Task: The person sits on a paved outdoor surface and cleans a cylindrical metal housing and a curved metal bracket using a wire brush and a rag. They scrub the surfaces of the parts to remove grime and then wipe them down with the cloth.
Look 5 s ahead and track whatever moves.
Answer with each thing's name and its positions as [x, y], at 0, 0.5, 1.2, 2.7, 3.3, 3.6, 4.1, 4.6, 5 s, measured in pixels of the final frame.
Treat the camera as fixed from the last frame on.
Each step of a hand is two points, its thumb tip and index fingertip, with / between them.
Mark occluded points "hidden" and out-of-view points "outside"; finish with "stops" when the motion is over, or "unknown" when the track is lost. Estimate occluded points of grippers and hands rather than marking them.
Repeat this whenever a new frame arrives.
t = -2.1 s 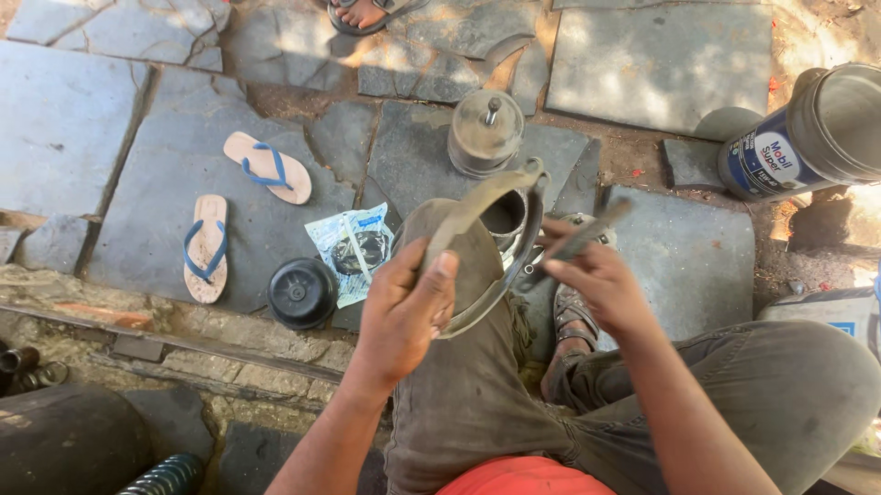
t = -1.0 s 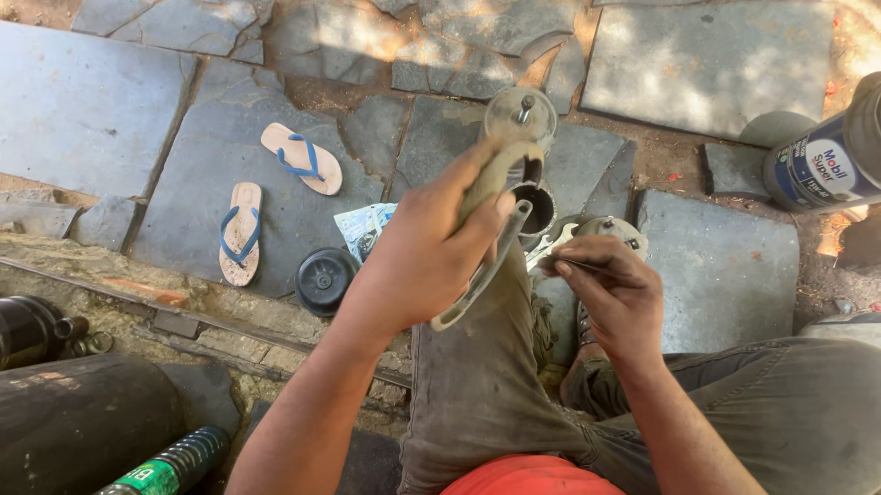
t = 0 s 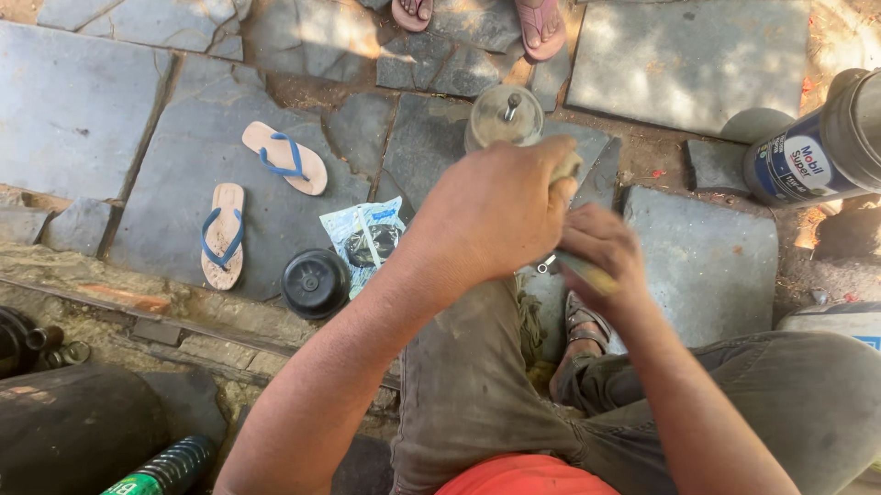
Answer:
curved metal clamp ring: [562, 170] [547, 200] [455, 217] [461, 213] [479, 224] [474, 216] [465, 203] [460, 192] [460, 205]
flat metal scraper blade: [584, 269] [567, 292] [599, 269] [600, 267] [555, 265] [540, 276] [520, 299] [530, 298] [503, 364]
left hand: [560, 188]/[559, 156] [548, 226]/[558, 175] [453, 238]/[458, 183] [469, 228]/[466, 186] [499, 236]/[500, 191] [495, 221]/[495, 181] [482, 208]/[475, 176] stops
right hand: [555, 251]/[543, 233] [532, 266]/[522, 259] [574, 283]/[574, 280] [560, 273]/[559, 263] [508, 266]/[517, 242] [487, 276]/[498, 258] [483, 286]/[497, 275] [513, 279]/[498, 256] [492, 338]/[464, 321]

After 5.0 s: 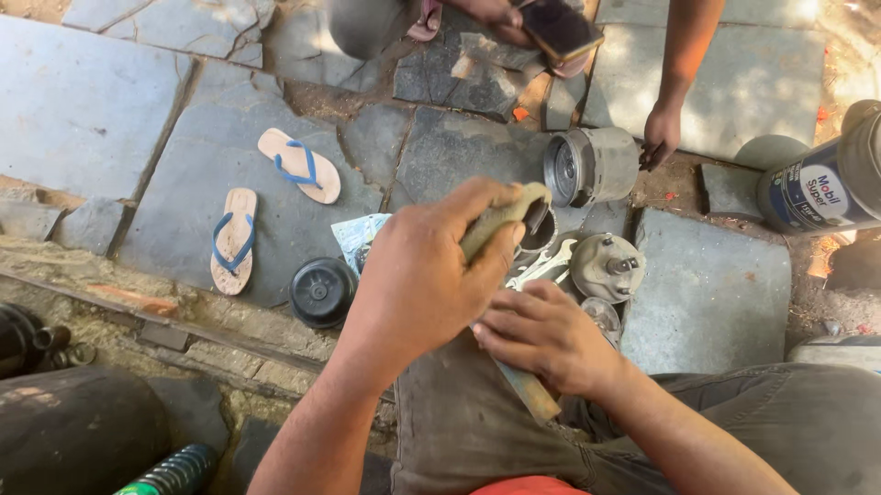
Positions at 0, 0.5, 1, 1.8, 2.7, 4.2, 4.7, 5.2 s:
curved metal clamp ring: [498, 224] [534, 279] [586, 284] [578, 276] [502, 247] [519, 250] [516, 250] [498, 269]
flat metal scraper blade: [523, 382] [706, 365] [663, 306] [634, 298] [609, 283] [573, 330] [547, 364] [631, 300]
black round rubber diaphragm: [322, 292] [322, 292] [322, 292] [342, 249] [335, 191] stops
left hand: [517, 226]/[513, 191] [566, 289]/[575, 230] [322, 225]/[303, 220] [352, 260]/[319, 277] [485, 301]/[485, 196] [504, 286]/[493, 286] [496, 284]/[490, 287] [464, 341]/[461, 322]
right hand: [512, 355]/[484, 336] [587, 337]/[595, 322] [619, 309]/[623, 291] [603, 297]/[605, 280] [535, 275]/[532, 253] [543, 314]/[535, 286] [528, 322]/[511, 301] [586, 291]/[580, 272]

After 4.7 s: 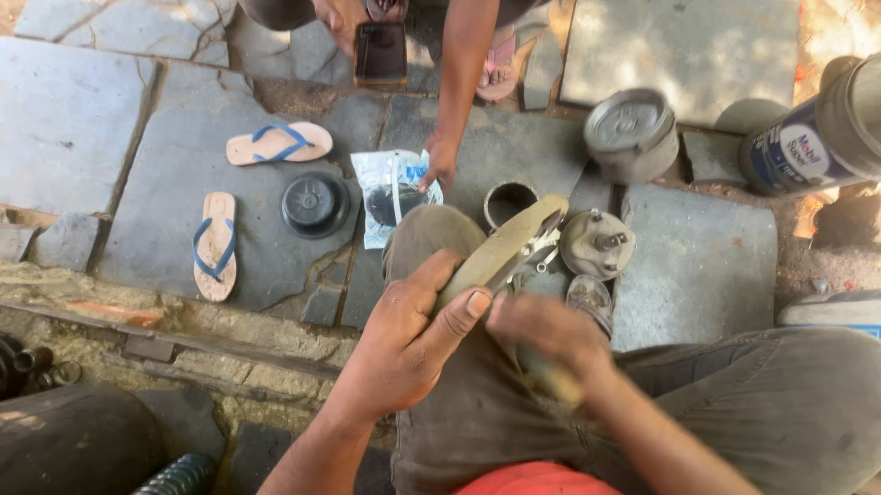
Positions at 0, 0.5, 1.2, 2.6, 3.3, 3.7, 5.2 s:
curved metal clamp ring: [498, 256] [480, 278] [493, 249] [478, 278] [481, 277] [482, 262] [507, 367]
flat metal scraper blade: [540, 366] [618, 298] [767, 251] [574, 253] [542, 312] [532, 353] [516, 382]
left hand: [480, 293]/[475, 295] [449, 356]/[447, 335] [554, 314]/[554, 301] [466, 344]/[447, 351] [469, 338]/[457, 328] [473, 308]/[463, 303] [511, 478]/[492, 451]
right hand: [518, 324]/[500, 304] [573, 291]/[565, 272] [731, 249]/[730, 240] [518, 263]/[524, 249] [498, 301]/[492, 283] [503, 334]/[491, 307] [508, 370]/[475, 351]

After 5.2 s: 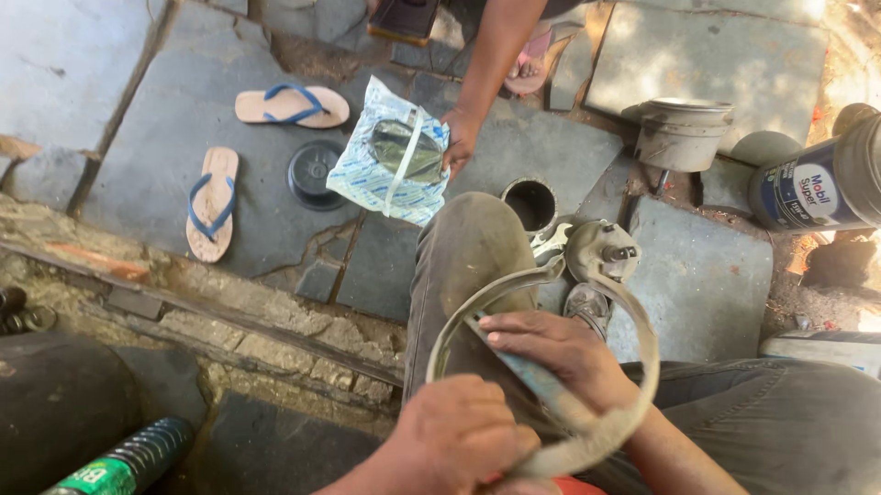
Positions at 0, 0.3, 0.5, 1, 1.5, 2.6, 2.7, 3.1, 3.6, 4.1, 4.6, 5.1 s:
curved metal clamp ring: [542, 364] [560, 368] [569, 369] [569, 367] [570, 370] [572, 369] [568, 370] [566, 365] [564, 356] [562, 353] [565, 361] [562, 299]
flat metal scraper blade: [534, 377] [542, 364] [543, 387] [572, 336] [578, 343] [558, 372] [537, 373] [523, 380] [475, 348] [489, 340] [456, 336] [555, 347]
left hand: [540, 481]/[519, 450] [544, 472]/[548, 460] [545, 474]/[552, 460] [554, 475]/[549, 463] [558, 474]/[552, 470] [567, 472]/[557, 462] [566, 471]/[551, 463] [567, 462]/[555, 460] [612, 459]/[565, 452] [607, 464]/[563, 454] [608, 462]/[562, 452] [547, 359]/[524, 345]
right hand: [525, 363]/[495, 340] [508, 352]/[500, 340] [524, 353]/[499, 339] [546, 305]/[534, 295] [560, 307]/[545, 294] [535, 342]/[536, 303] [526, 346]/[515, 311] [510, 349]/[510, 326] [509, 316]/[500, 286] [518, 309]/[507, 287] [496, 300]/[490, 292] [544, 350]/[542, 334]

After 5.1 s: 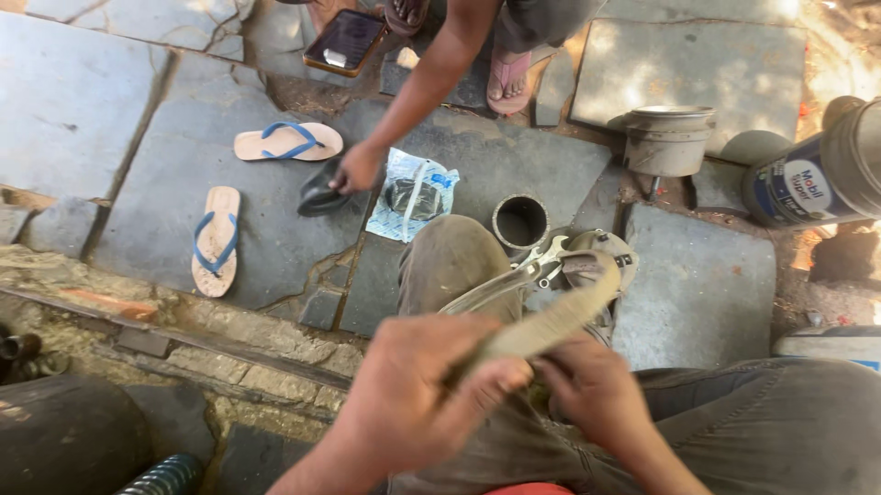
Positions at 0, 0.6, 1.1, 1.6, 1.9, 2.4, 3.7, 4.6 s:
curved metal clamp ring: [537, 313] [539, 327] [515, 315] [478, 288] [547, 257] [521, 280] [530, 258] [513, 252]
flat metal scraper blade: [551, 360] [537, 308] [560, 367] [642, 320] [697, 302] [708, 324] [545, 353] [557, 285]
left hand: [523, 372]/[507, 360] [510, 398]/[499, 366] [460, 378]/[463, 342] [322, 321]/[373, 330] [399, 306]/[447, 301] [456, 354]/[437, 333] [490, 317]/[457, 326] [454, 301]/[449, 232]
right hand: [540, 365]/[538, 348] [526, 313]/[516, 291] [499, 346]/[497, 327] [584, 338]/[586, 320] [652, 334]/[639, 324] [604, 315]/[601, 293] [518, 310]/[506, 294] [517, 286]/[516, 272]

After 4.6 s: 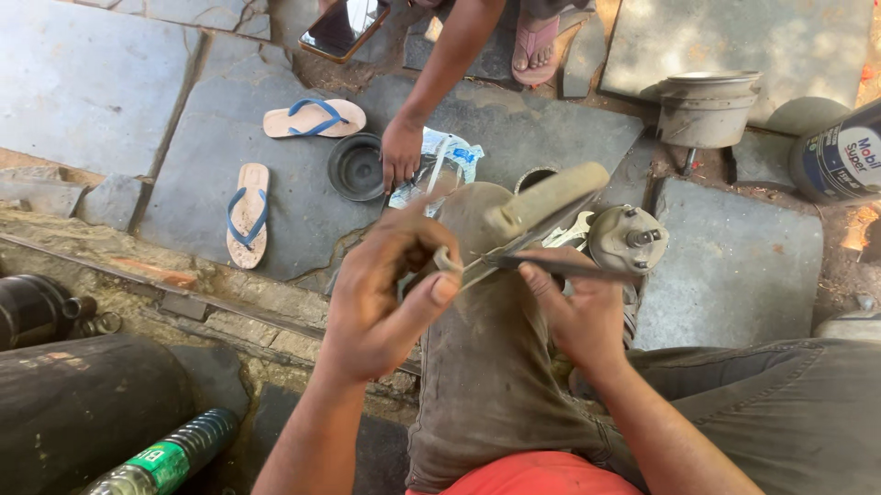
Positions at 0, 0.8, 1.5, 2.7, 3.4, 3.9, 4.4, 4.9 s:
curved metal clamp ring: [509, 227] [519, 230] [512, 199] [541, 212] [560, 223] [558, 281] [553, 285] [548, 278]
flat metal scraper blade: [567, 268] [567, 276] [473, 343] [587, 304] [645, 261] [588, 259] [577, 264] [604, 280]
left hand: [450, 273]/[448, 210] [449, 261]/[470, 243] [439, 221]/[461, 211] [454, 256]/[486, 241] [481, 290]/[503, 275] [473, 387]/[480, 348] [469, 387]/[469, 353] [458, 364]/[466, 347]
right hand: [526, 270]/[526, 256] [520, 280]/[512, 267] [486, 309]/[468, 278] [541, 290]/[523, 279] [587, 255]/[581, 249] [542, 268]/[543, 258] [528, 272]/[523, 265] [547, 273]/[545, 256]

